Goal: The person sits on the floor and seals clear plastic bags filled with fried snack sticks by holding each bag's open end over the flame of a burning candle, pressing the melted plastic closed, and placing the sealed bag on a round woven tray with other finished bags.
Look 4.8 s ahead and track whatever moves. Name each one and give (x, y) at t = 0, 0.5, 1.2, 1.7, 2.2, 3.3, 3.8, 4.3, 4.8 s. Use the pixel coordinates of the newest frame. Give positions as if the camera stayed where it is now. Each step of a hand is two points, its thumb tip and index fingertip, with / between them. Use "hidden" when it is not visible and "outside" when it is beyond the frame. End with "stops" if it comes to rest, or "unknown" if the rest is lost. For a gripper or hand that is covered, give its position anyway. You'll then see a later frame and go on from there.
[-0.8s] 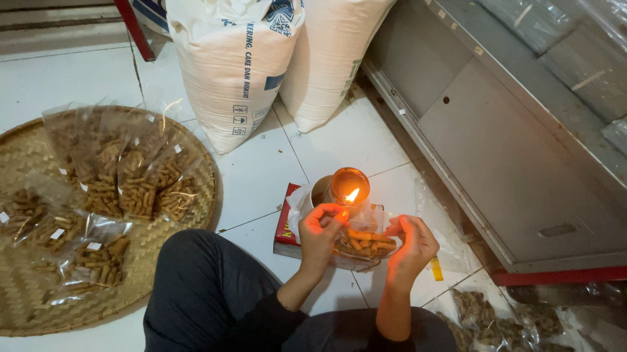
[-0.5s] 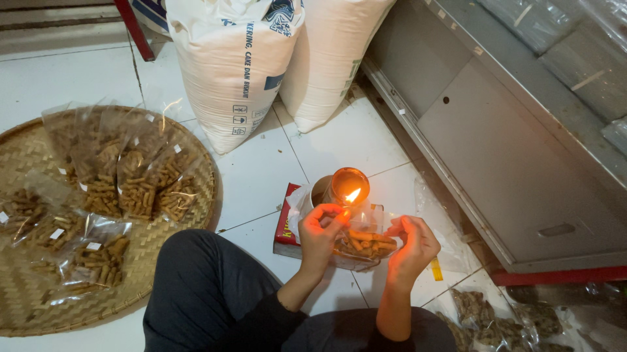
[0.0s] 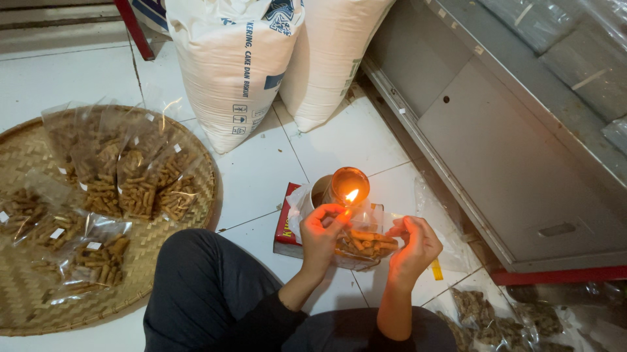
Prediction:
clear bag of fried snack sticks: (364, 242) (370, 245) (346, 283) (327, 295) (79, 228) (117, 253) stops
clear bag of fried snack sticks: (177, 196) (177, 196) (177, 196) (177, 196) (177, 196) (169, 195) (179, 191) (271, 255) (320, 237)
left hand: (344, 214)/(345, 213) (351, 231)/(349, 227) (339, 266)/(335, 261) (314, 265)/(309, 263) (86, 231)/(78, 233) (192, 173)/(187, 163) (171, 169)/(167, 170) (259, 229)/(250, 231) (315, 292)/(262, 197)
right hand: (412, 221)/(402, 221) (419, 223)/(408, 223) (392, 262)/(397, 259) (375, 316)/(379, 312) (325, 286)/(322, 268) (301, 288)/(301, 273) (296, 285)/(296, 270) (275, 304)/(292, 229) (306, 265)/(324, 224)

